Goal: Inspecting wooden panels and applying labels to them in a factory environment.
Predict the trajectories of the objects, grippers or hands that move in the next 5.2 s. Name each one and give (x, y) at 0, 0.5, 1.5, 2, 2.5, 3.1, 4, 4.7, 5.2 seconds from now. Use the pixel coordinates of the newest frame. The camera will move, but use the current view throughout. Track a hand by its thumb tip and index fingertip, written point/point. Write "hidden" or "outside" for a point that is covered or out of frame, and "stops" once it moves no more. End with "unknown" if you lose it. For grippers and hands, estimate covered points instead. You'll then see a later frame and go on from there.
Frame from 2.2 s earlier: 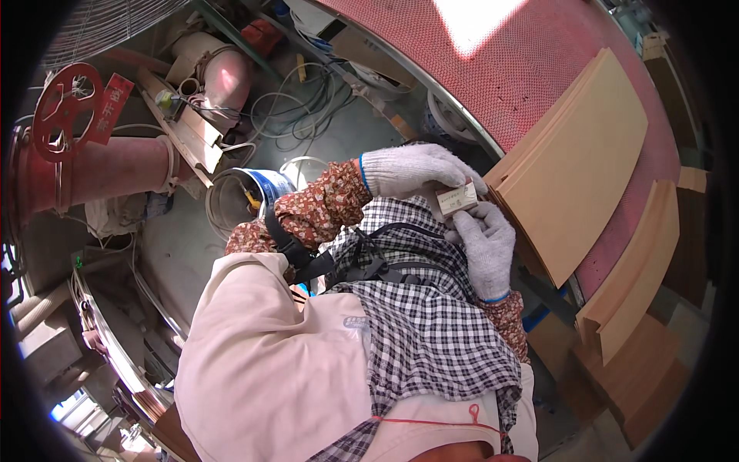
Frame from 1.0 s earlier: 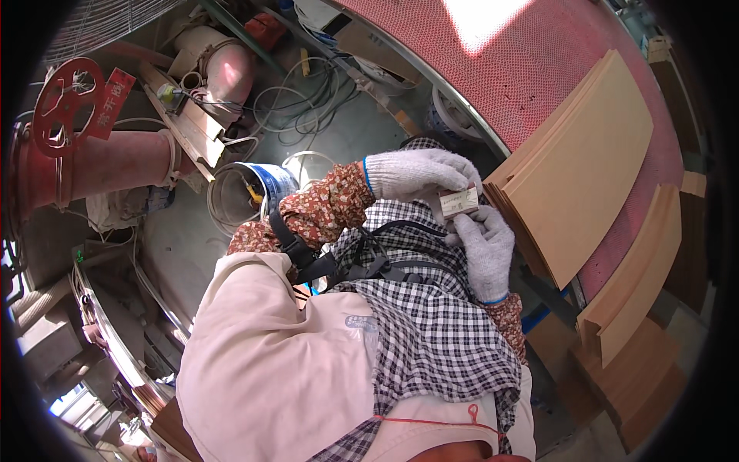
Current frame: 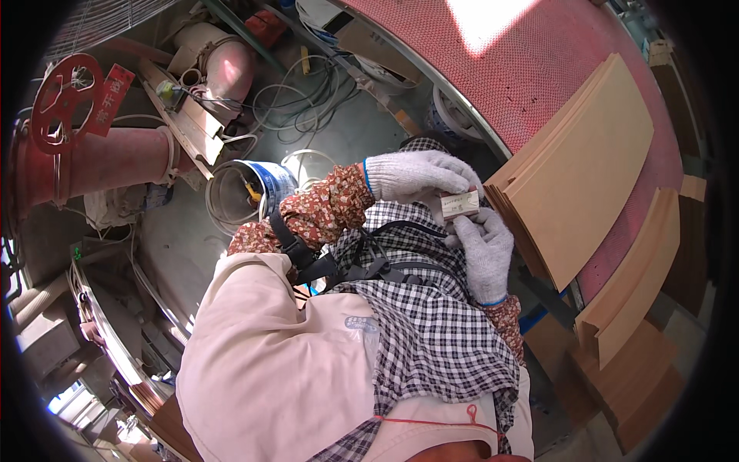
small sanding block with white label: (460, 204) (452, 214) (446, 217) (445, 217) (448, 214) (451, 213) (431, 238) (572, 195) (570, 190)
left hand: (466, 186)/(476, 195) (461, 199)/(465, 205) (460, 201)/(456, 205) (462, 199)/(458, 205) (464, 190)/(460, 201) (463, 189)/(459, 201) (434, 229)/(432, 230) (361, 49)/(364, 57) (363, 42)/(363, 42)

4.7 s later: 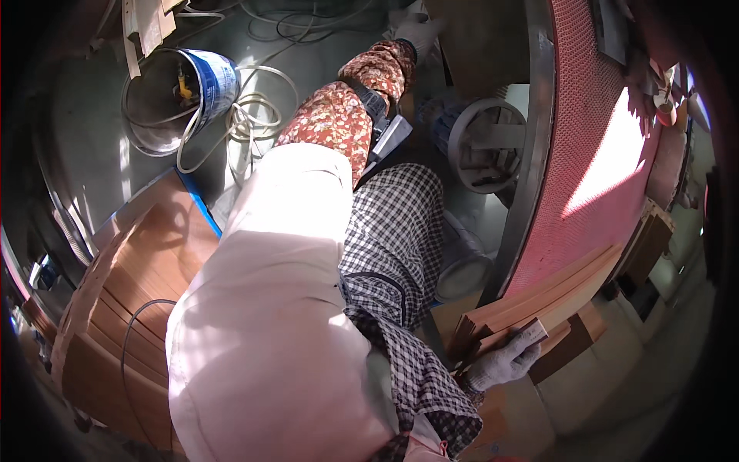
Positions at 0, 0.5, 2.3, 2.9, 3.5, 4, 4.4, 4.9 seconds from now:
small sanding block with white label: (535, 329) (535, 324) (531, 307) (543, 341) (472, 366) (475, 376) (468, 381) (459, 377)
thin light wooden panel: (572, 298) (572, 298) (572, 298) (572, 298) (533, 343) (546, 327) (545, 336) (534, 341)
left hand: (444, 24)/(431, 26) (454, 20)/(446, 14) (445, 144)/(447, 138) (522, 304)/(532, 259) (490, 358)/(508, 316) (564, 316)/(582, 271) (559, 327)/(578, 287) (548, 310)/(565, 276)
right hand: (532, 335)/(526, 332) (534, 326)/(536, 327) (536, 322)/(537, 318) (544, 345)/(538, 342) (472, 372)/(476, 361) (476, 381)/(481, 372) (467, 386)/(472, 377) (459, 382)/(456, 377)

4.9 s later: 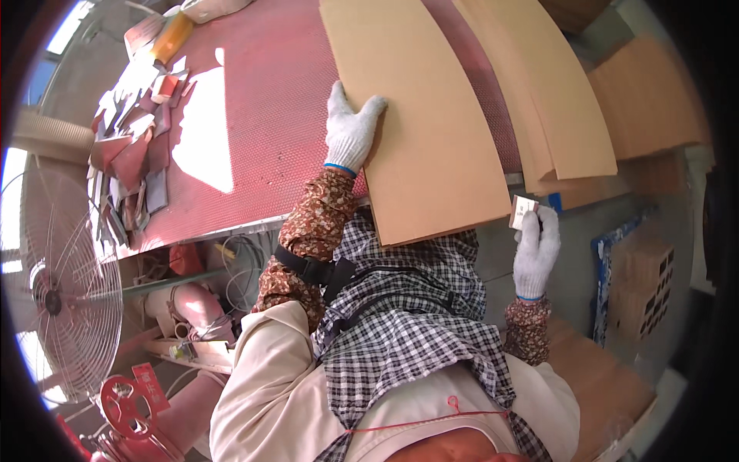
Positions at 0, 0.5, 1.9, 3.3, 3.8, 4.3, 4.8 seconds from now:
small sanding block with white label: (523, 213) (526, 214) (509, 126) (517, 123) (546, 170) (506, 227) (621, 235)
thin light wooden panel: (421, 115) (421, 115) (421, 115) (421, 115) (460, 103) (431, 124) (570, 142)
left hand: (379, 102)/(346, 86) (384, 78)/(364, 66) (370, 43)/(340, 24) (384, 77)/(380, 57) (426, 175)/(420, 166) (366, 177)/(373, 170) (540, 204)/(528, 185)
right hand: (529, 215)/(524, 216) (516, 212)/(524, 208) (508, 131)/(517, 133) (520, 127)/(525, 126) (544, 177)/(549, 183) (509, 233)/(508, 238) (624, 236)/(614, 240)

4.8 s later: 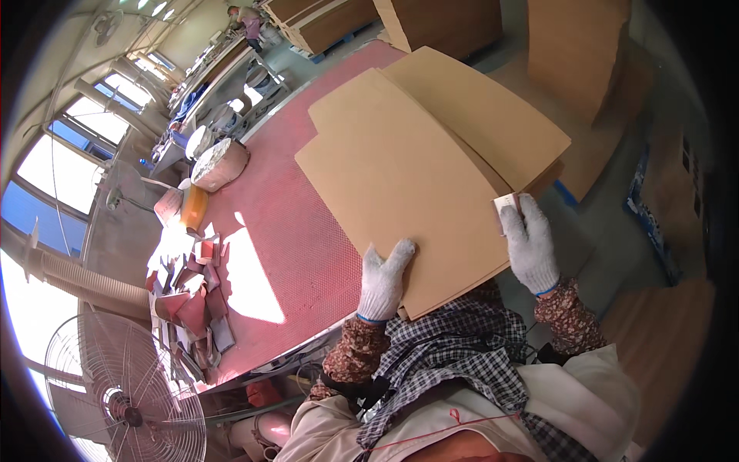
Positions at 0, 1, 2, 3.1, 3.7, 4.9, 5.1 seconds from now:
small sanding block with white label: (507, 208) (506, 225) (440, 233) (461, 265) (421, 204) (369, 167) (395, 198)
thin light wooden panel: (416, 191) (499, 113) stops
left hand: (409, 242)/(410, 235) (364, 285)/(365, 289) (343, 258)/(333, 259) (313, 196)/(301, 197) (324, 182)/(305, 175) (320, 193)/(300, 188) (321, 194)/(302, 190)
right hand: (506, 207)/(508, 216) (507, 220)/(495, 217) (439, 228)/(433, 222) (457, 267)/(468, 268) (420, 207)/(429, 205) (366, 166)/(379, 165) (394, 199)/(405, 198)

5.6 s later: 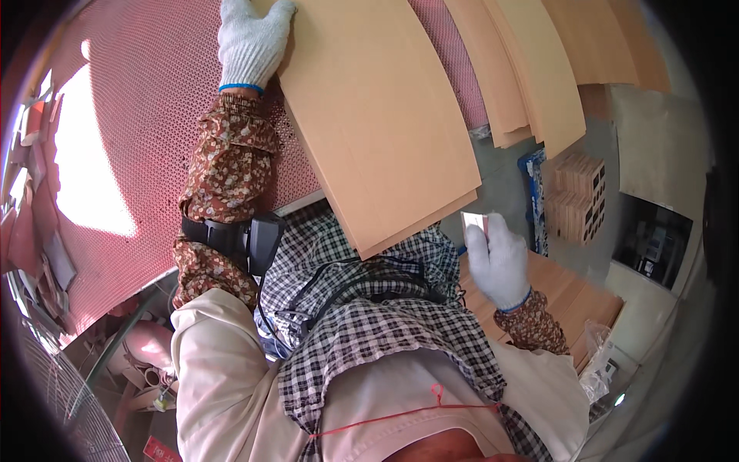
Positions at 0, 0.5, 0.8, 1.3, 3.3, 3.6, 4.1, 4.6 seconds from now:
small sanding block with white label: (475, 224) (459, 214) (445, 141) outside (442, 235) (436, 198) outside outside
left hand: (294, 3)/outside (289, 3)/outside outside outside (300, 4)/outside (299, 1)/outside outside outside
right hand: (470, 229)/(480, 236) (454, 215)/(464, 220) (442, 145)/(455, 150) outside (435, 238)/(446, 242) (430, 201)/(443, 203) outside outside

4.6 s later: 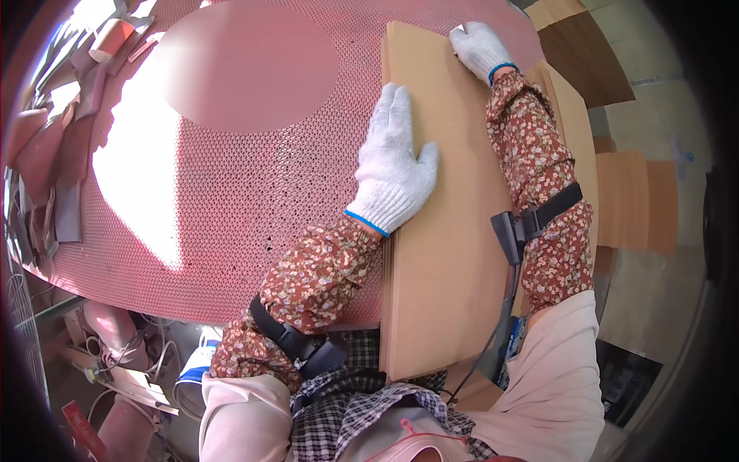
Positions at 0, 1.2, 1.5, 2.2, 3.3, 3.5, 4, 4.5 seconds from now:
small sanding block with white label: (458, 29) (443, 364) (442, 358) (433, 36) (440, 356) (442, 366) (422, 372) (423, 368)
left hand: (428, 145)/(396, 90) (409, 148)/(373, 102) (410, 141)/(373, 95) (421, 147)/(384, 96) (409, 144)/(374, 98) (415, 150)/(380, 104) (397, 140)/(373, 99) (393, 139)/(375, 102)
right hand: (453, 33)/(457, 40) (434, 367)/(443, 375) (436, 357)/(445, 363) (427, 34)/(434, 37) (433, 358)/(442, 365) (433, 368)/(440, 374) (414, 374)/(424, 382) (416, 370)/(426, 378)

